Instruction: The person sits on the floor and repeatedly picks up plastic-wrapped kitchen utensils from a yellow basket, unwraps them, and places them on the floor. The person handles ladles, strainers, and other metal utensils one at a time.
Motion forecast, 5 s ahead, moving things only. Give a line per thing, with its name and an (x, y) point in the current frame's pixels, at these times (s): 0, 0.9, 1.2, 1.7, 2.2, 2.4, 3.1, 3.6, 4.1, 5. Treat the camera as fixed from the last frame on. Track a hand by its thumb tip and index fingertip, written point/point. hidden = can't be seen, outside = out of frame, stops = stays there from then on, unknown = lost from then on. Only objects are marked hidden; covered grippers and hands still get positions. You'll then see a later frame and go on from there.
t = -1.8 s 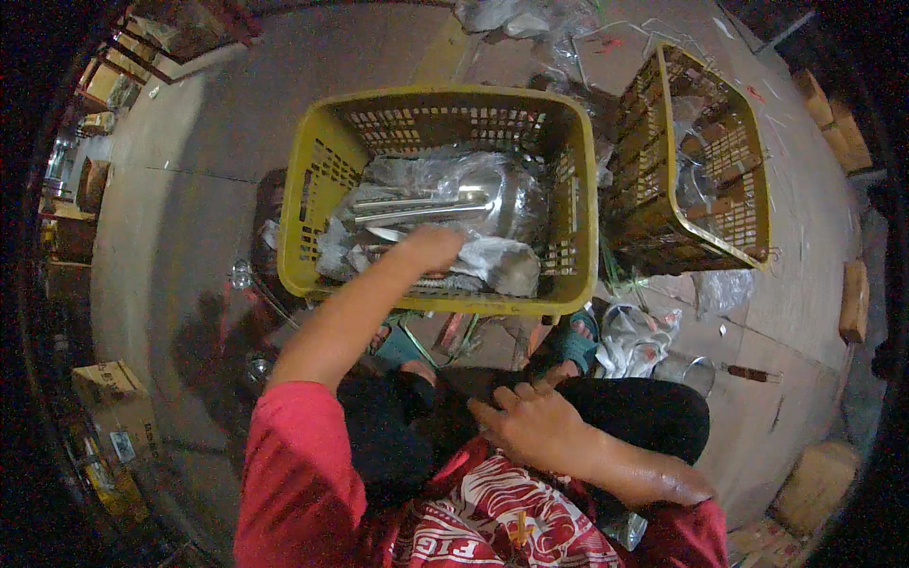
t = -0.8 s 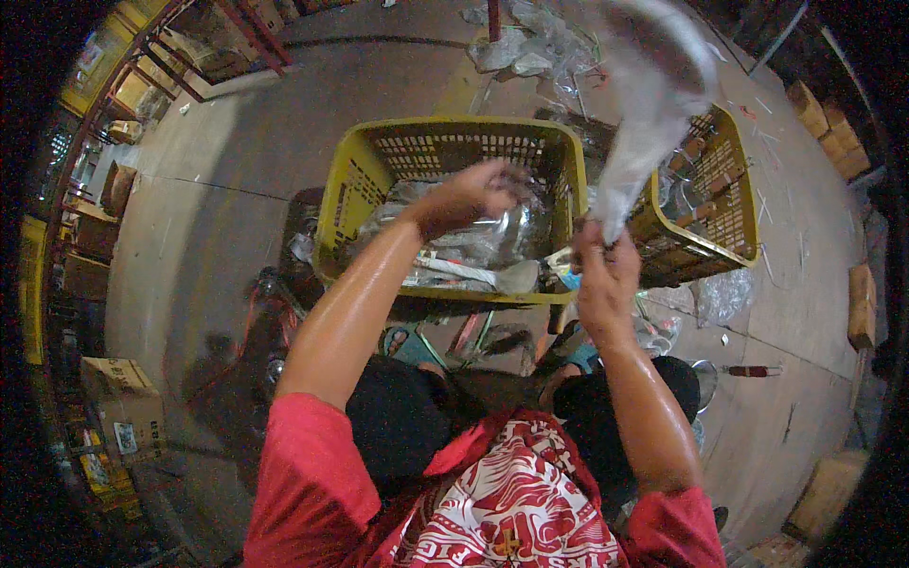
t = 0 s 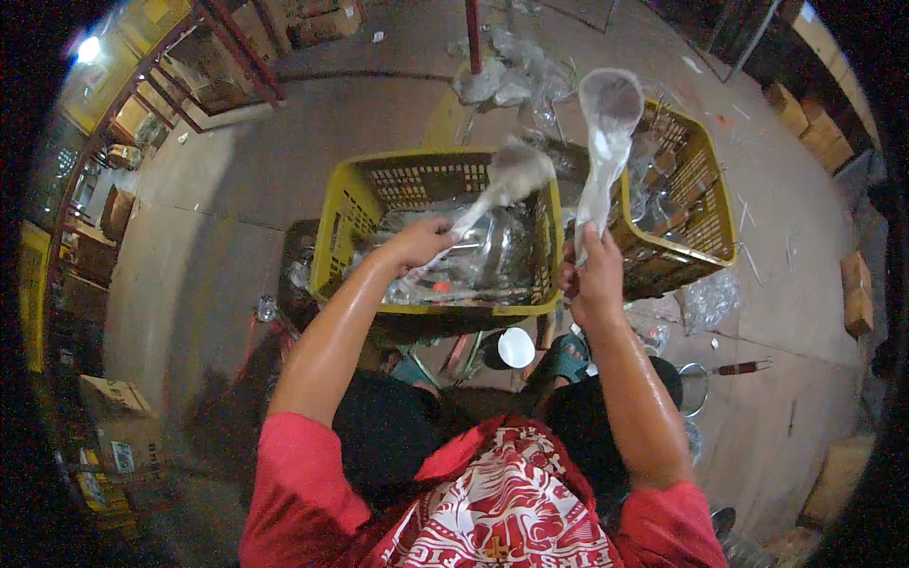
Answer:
ladle in whitish plastic wrap: (601, 170) (485, 196) (753, 261) (620, 391) hidden hidden hidden hidden hidden hidden
ladle in whitish plastic wrap: (480, 209) (510, 201) (767, 281) (614, 388) hidden hidden hidden hidden hidden hidden
slim wrapped steel ladle: hidden hidden hidden hidden hidden (466, 296) (466, 296) (455, 306) (440, 252) (442, 180)
left hand: (455, 246)/(455, 243) (475, 234)/(476, 238) (431, 224)/(436, 236) (442, 281)/(435, 268) (411, 265)/(406, 249) (380, 258)/(378, 249) (408, 301)/(419, 292) (417, 314)/(422, 309) (431, 260)/(433, 259) (474, 222)/(464, 221)
right hand: (589, 222)/(577, 226) (470, 277)/(481, 239) (716, 299)/(705, 290) (603, 418)/(607, 426) (638, 390)/(647, 385) (699, 303)/(700, 285) (502, 394)/(493, 358) (490, 391)/(483, 358) (514, 289)/(514, 237) (480, 224)/(448, 237)

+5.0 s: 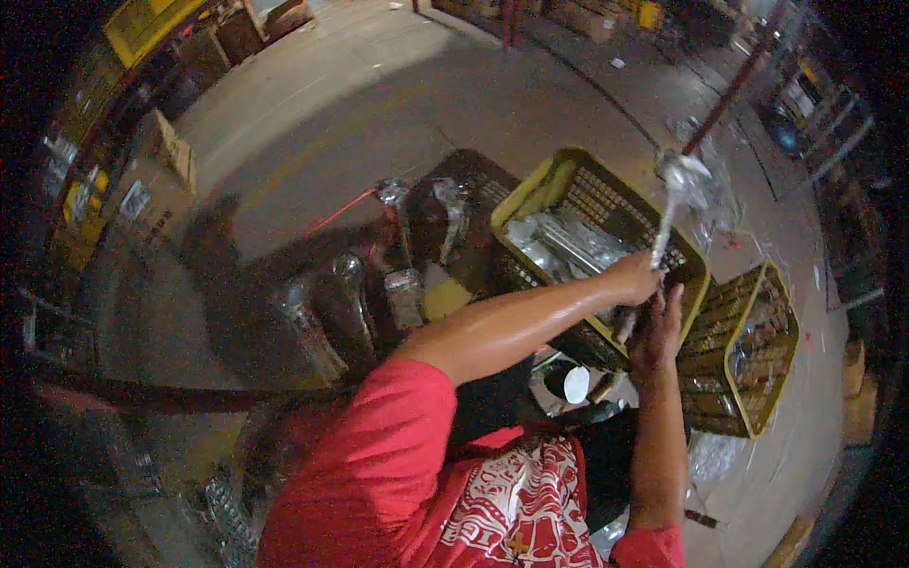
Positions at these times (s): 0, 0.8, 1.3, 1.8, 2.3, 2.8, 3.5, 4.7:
slim wrapped steel ladle: (665, 231) (499, 108) (350, 287) (352, 294) (356, 301) stops
left hand: (664, 277)/(648, 269) (521, 168)/(522, 178) (363, 326)/(353, 321) (367, 337)/(362, 339) (370, 343)/(361, 348) stops
right hand: (680, 284)/(642, 273) (667, 310)/(665, 303) (638, 334)/(642, 319) (632, 342)/(638, 328) (625, 350)/(631, 332) (621, 360)/(629, 342) stops

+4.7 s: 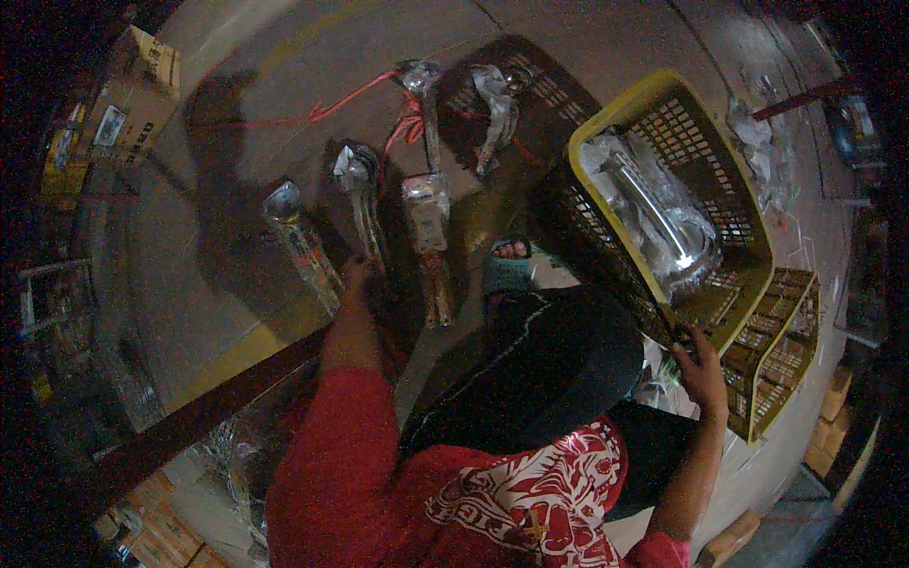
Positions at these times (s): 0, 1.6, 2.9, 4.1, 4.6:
slim wrapped steel ladle: (361, 203) (322, 192) (503, 224) stops
wrapped wooden-handled spatula with red label: hidden (630, 241) (630, 241) (646, 246) (817, 278)
left hand: (376, 253)/(369, 255) (360, 224)/(345, 221) (654, 158)/(657, 143) (626, 219)/(624, 217) (789, 374)/(795, 355)
right hand: (676, 346)/(688, 325) (675, 347)/(685, 330) (648, 373)/(659, 345) (657, 399)/(674, 368) (726, 360)/(751, 343)

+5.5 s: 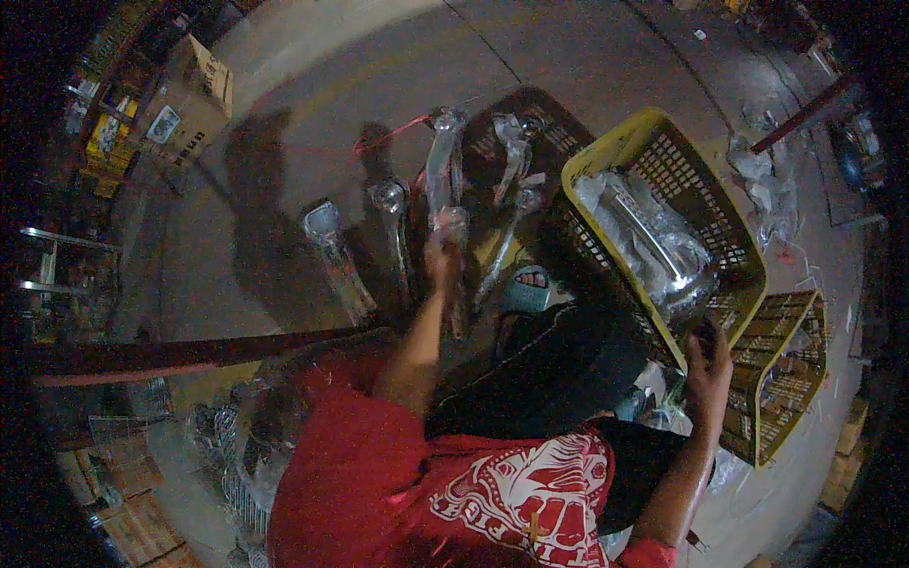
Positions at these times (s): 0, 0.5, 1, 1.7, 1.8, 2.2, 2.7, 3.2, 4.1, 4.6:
wrapped wooden-handled spatula with red label: (445, 192) (442, 265) (445, 270) (443, 265) (443, 265) hidden hidden hidden hidden hidden
crumpled plastic bag: (628, 256) (628, 256) (628, 256) (628, 256) (628, 256) (628, 256) (595, 265) (725, 244) (787, 521) (666, 556)
left hand: (456, 228)/(440, 218) (454, 280)/(425, 270) (462, 300)/(449, 277) (433, 321)/(424, 310) (433, 291)/(422, 280) (587, 176)/(586, 158) (560, 244)/(560, 223) (732, 206)/(729, 199) (704, 299)/(721, 255) (618, 235)/(623, 229)
right hand: (693, 338)/(705, 317) (688, 364)/(700, 345) (674, 371)/(688, 352) (666, 387)/(682, 365) (667, 386)/(683, 364) (645, 397)/(661, 372) (628, 411)/(643, 380) (661, 392)/(690, 357) (775, 547)/(779, 540) (691, 476)/(717, 443)

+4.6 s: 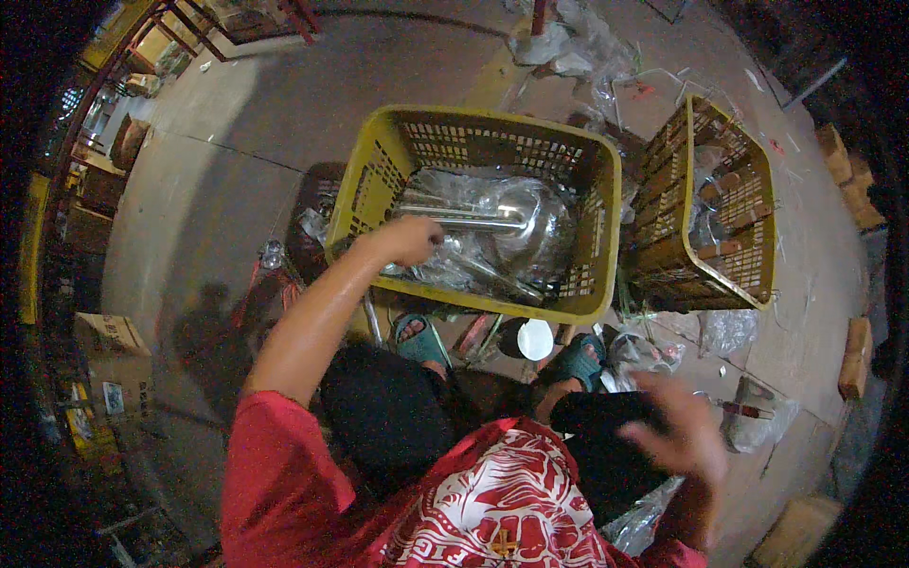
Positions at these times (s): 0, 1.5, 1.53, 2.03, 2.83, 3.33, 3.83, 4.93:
large wrapped steel scoop: (518, 224) (495, 227) (493, 222) outside (670, 163) (732, 229) (724, 236) (729, 259)
large wrapped steel scoop: (516, 214) (500, 218) (498, 212) outside (716, 204) (763, 274) (759, 278) (711, 276)
medium wrapped steel scoop: (667, 473) (667, 473) (667, 473) (667, 473) (667, 473) (636, 456) (700, 453) (705, 455)
left hand: (425, 251)/(432, 238) (388, 257)/(392, 223) (379, 261)/(381, 225) (430, 275)/(473, 234) (492, 347)/(526, 291) (548, 375)/(573, 327) (548, 386)/(574, 341) (555, 429)/(606, 413)
right hand: (641, 426)/(652, 373) (538, 404)/(541, 355) (537, 404)/(539, 354) (496, 356)/(497, 298) (657, 482)/(660, 468) (553, 451)/(544, 450) (622, 473)/(619, 469) (598, 384)/(586, 353)

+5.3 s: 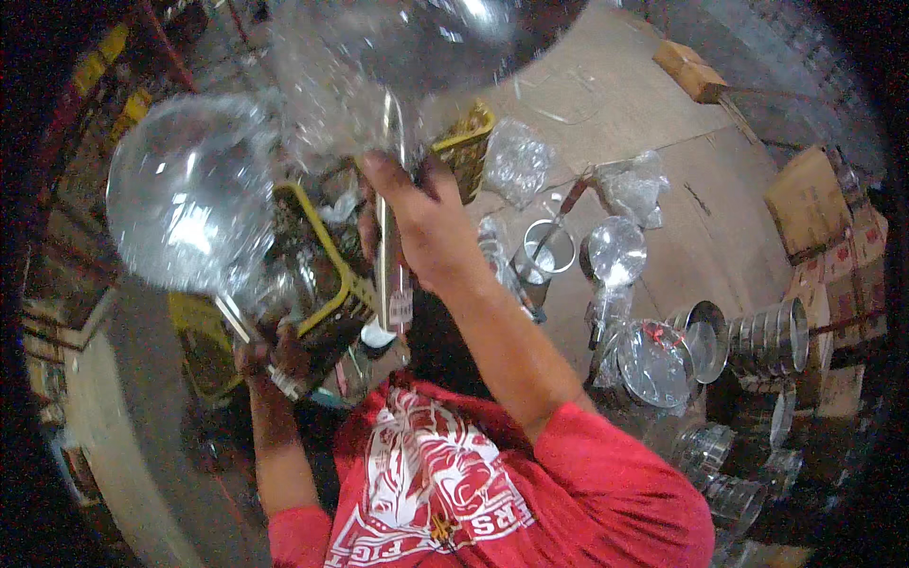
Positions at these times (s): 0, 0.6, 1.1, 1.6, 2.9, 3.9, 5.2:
large wrapped steel scoop: (405, 50) (609, 156) (622, 267) (588, 306) (567, 346) (585, 323) (550, 256)
large wrapped steel scoop: (196, 210) (229, 190) (264, 194) (279, 203) (309, 190) (325, 177) (455, 120)
wrapped round sieves with red tie: (648, 364) (648, 364) (648, 364) (648, 364) (662, 432) (653, 410) hidden
left hand: (257, 331)/(273, 309) (241, 323)/(263, 296) (251, 323)/(275, 303) (262, 329)/(284, 311) (278, 322)/(303, 309) (295, 324)/(338, 284) (460, 356)/(409, 292)
right hand: (375, 160)/(376, 179) (561, 227)/(557, 236) (594, 297)/(597, 308) (564, 347)/(572, 353) (625, 408)/(639, 404) (557, 375)/(554, 383) (465, 310)/(461, 284)

